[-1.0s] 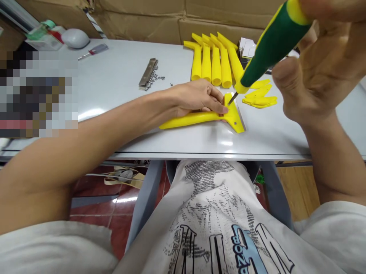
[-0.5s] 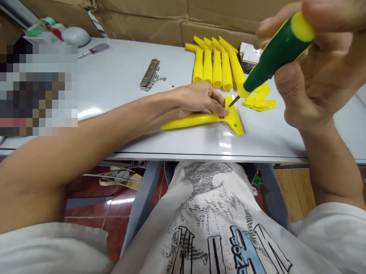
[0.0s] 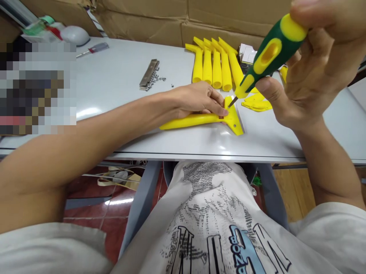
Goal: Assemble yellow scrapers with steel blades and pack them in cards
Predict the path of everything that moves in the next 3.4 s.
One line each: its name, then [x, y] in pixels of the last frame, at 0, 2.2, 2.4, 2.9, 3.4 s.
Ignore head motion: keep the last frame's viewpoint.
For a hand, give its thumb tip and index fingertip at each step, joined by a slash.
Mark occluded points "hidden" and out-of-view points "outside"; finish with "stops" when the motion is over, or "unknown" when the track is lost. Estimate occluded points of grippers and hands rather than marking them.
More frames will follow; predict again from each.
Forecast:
green and yellow screwdriver: [265, 59] [298, 35] [307, 29] [266, 55] [265, 58]
yellow scraper with steel blade: [213, 118] [211, 108] stops
left hand: [230, 120]/[222, 112] [225, 106]/[227, 107] [223, 109]/[225, 103] [208, 110]/[215, 107] [212, 108]/[216, 109]
right hand: outside/[306, 5] [290, 14]/outside outside [268, 94]/[322, 6] [249, 82]/[292, 6]

